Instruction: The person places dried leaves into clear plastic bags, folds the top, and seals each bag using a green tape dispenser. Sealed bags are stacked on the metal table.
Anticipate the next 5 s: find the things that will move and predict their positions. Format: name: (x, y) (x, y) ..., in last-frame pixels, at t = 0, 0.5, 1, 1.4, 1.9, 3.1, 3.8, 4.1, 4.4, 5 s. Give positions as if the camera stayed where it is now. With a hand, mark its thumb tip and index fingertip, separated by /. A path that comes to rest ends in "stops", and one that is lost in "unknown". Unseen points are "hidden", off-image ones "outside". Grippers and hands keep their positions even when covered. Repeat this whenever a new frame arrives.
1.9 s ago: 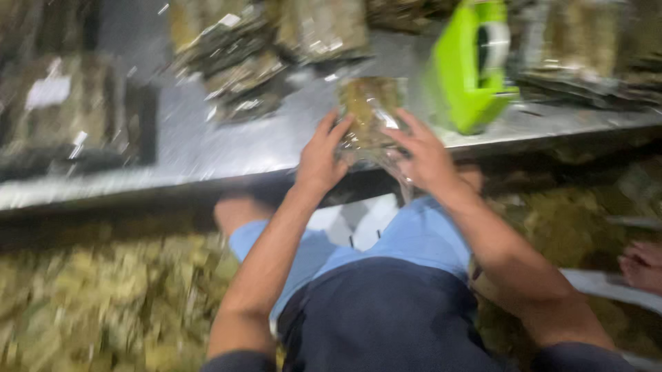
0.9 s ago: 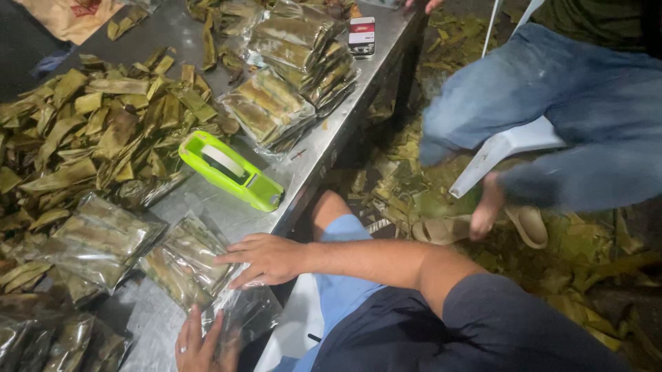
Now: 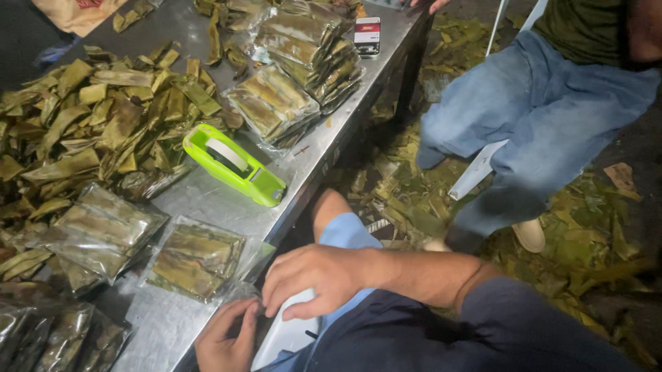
clear plastic bag of leaf-wrapped bundles: (199, 260) (191, 256) (173, 259) (172, 250) (195, 239) (198, 240) (200, 237) (176, 246) (177, 242) (176, 255)
left hand: (255, 310)/(252, 305) (244, 315)/(243, 317) (256, 283)/(250, 283) (231, 261)/(221, 259) (178, 250)/(154, 245) (180, 250)/(156, 245) (177, 250)/(155, 244) (228, 282)/(215, 251) (210, 274)/(203, 259) (231, 342)/(207, 323)
right hand: (291, 310)/(274, 306) (277, 309)/(250, 293) (266, 280)/(239, 272) (230, 251)/(203, 240) (219, 233)/(193, 225) (230, 240)/(230, 232) (312, 133)/(315, 136) (254, 151)/(247, 140) (281, 222)/(257, 193) (293, 283)/(265, 273)

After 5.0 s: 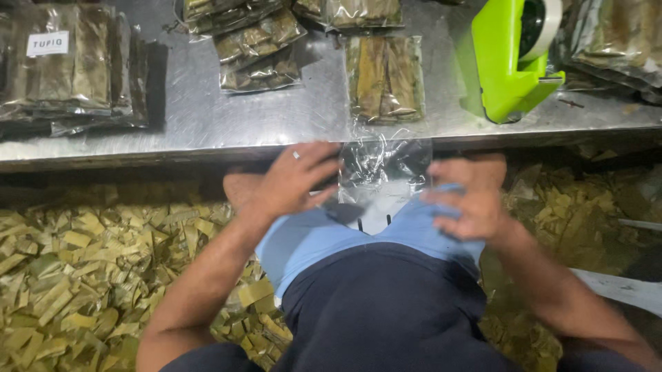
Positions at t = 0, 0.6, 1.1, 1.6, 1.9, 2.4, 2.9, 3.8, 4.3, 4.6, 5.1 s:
clear plastic bag of leaf-wrapped bundles: (385, 83) (391, 75) (387, 78) (388, 76) (386, 78) (382, 86) (383, 72) (379, 78) (377, 79) (375, 83) (373, 90)
left hand: (335, 187)/(343, 159) (356, 151)/(378, 123) (356, 202)/(371, 173) (350, 144)/(371, 126) (350, 153)/(366, 137) (355, 185)/(377, 158) (359, 153)/(375, 134) (343, 36)/(345, 36) (341, 42)/(339, 45) (337, 46)/(336, 49) (347, 59)/(334, 45)
right hand: (428, 215)/(425, 184) (406, 144)/(388, 123) (408, 147)/(390, 128) (410, 145)/(393, 128) (408, 145)/(392, 129) (406, 154)/(395, 137) (412, 155)/(397, 139) (413, 37)/(411, 64) (436, 25)/(409, 51) (399, 48)/(401, 67) (387, 57)/(392, 70)

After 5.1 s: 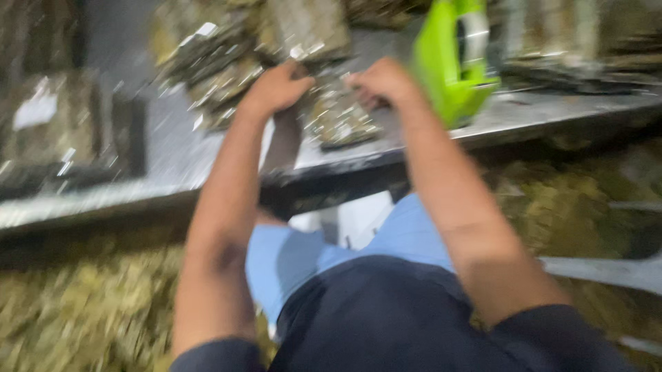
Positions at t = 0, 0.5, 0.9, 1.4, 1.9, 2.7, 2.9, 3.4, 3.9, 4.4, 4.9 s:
clear plastic bag of leaf-wrapped bundles: (341, 112) (345, 119) (356, 144) (386, 163) (373, 184) (373, 182) (369, 209) (361, 121) (344, 105) stops
left hand: (312, 89)/(300, 78) (331, 119)/(320, 99) (345, 162)/(334, 141) (344, 214)/(340, 171) (344, 170)/(335, 139) (362, 201)/(335, 167) (364, 191)/(347, 161) (340, 167)/(356, 155) (336, 180)/(341, 154) (322, 126)/(323, 131) (307, 84)/(302, 86)
right hand: (348, 81)/(355, 91) (372, 77)/(377, 84) (355, 193)/(356, 167) (402, 182)/(398, 167) (397, 180)/(388, 158) (386, 197)/(391, 171) (386, 187)/(381, 164) (390, 160)/(376, 145) (386, 177)/(364, 156) (388, 110)/(379, 123) (363, 63)/(363, 85)

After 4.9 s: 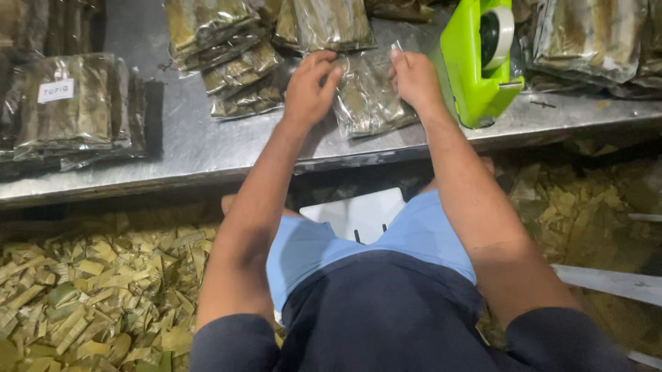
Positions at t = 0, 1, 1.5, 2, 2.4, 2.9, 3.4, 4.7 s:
clear plastic bag of leaf-wrapped bundles: (370, 95) (372, 107) (376, 104) (389, 106) (387, 147) (394, 165) (405, 114) (403, 106)
left hand: (339, 72)/(333, 74) (343, 87)/(371, 69) (373, 97)/(360, 63) (374, 127)/(359, 115) (344, 191)/(346, 151) (380, 167)/(385, 147) (402, 120)/(393, 104) (396, 109)/(382, 93)
right hand: (396, 54)/(393, 77) (396, 67)/(407, 77) (397, 60)/(412, 65) (423, 143)/(414, 128) (407, 176)/(410, 142) (433, 181)/(425, 152) (530, 68)/(527, 82) (543, 66)/(533, 75)

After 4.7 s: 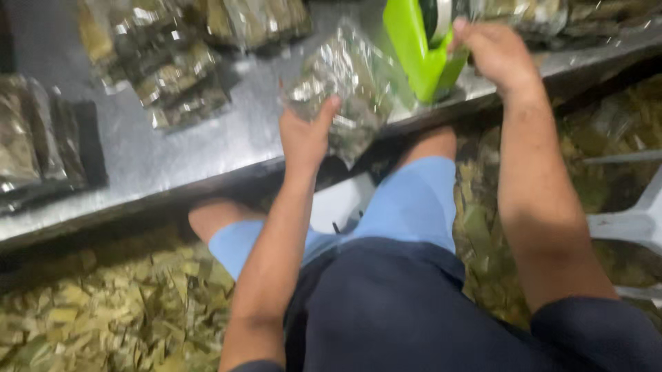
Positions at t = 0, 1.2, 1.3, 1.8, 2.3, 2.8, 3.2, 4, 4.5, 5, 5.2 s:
clear plastic bag of leaf-wrapped bundles: (341, 93) (342, 99) (337, 89) (341, 98) (340, 99) (334, 101) (323, 104) (321, 114) (316, 126) (334, 147) (338, 157)
left hand: (335, 98)/(318, 84) (331, 100)/(316, 86) (328, 101)/(315, 88) (331, 106)/(319, 94) (325, 106)/(312, 93) (325, 111)/(313, 97) (311, 111)/(302, 95) (309, 117)/(303, 100) (305, 130)/(300, 109) (300, 145)/(312, 123) (304, 147)/(323, 130)
right hand: (469, 26)/(463, 36) (467, 16)/(463, 34) (468, 38)/(467, 46) (399, 110)/(405, 118) (439, 102)/(429, 130) (377, 117)/(385, 123) (481, 41)/(472, 50) (428, 127)/(434, 131) (370, 133)/(384, 129) (394, 172)/(386, 156) (394, 180)/(368, 150)

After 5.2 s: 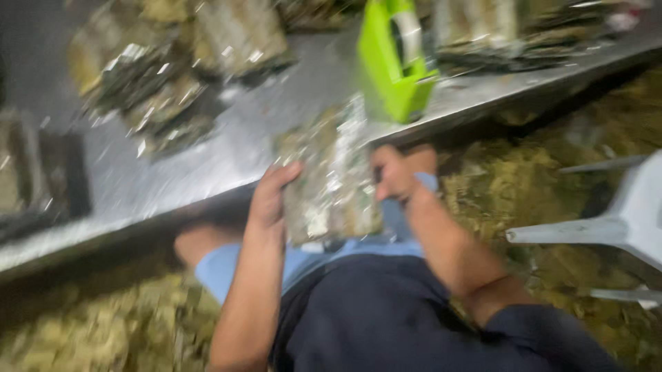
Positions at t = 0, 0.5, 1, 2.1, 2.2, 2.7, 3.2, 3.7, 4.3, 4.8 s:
clear plastic bag of leaf-wrapped bundles: (329, 174) (322, 145) (287, 135) (317, 162) (313, 163) (307, 146) (306, 144) (324, 164) outside outside
clear plastic bag of leaf-wrapped bundles: (476, 19) (476, 19) (476, 19) (476, 19) (476, 19) (476, 19) (476, 19) (476, 19) (476, 19) outside
left hand: (297, 164)/(314, 148) (290, 147)/(290, 125) (270, 144)/(263, 124) (301, 176)/(303, 161) (299, 174)/(299, 158) (297, 159)/(289, 143) (299, 164)/(290, 144) (305, 176)/(319, 160) (242, 50)/(225, 12) (261, 54)/(256, 20)
right hand: (382, 194)/(358, 167) (389, 137)/(396, 112) (344, 176)/(376, 113) (451, 47)/(446, 58) (442, 56)/(438, 72) (421, 130)/(419, 137) (361, 150)/(365, 158) (374, 188)/(367, 171) (409, 213)/(400, 206) (465, 72)/(475, 24)

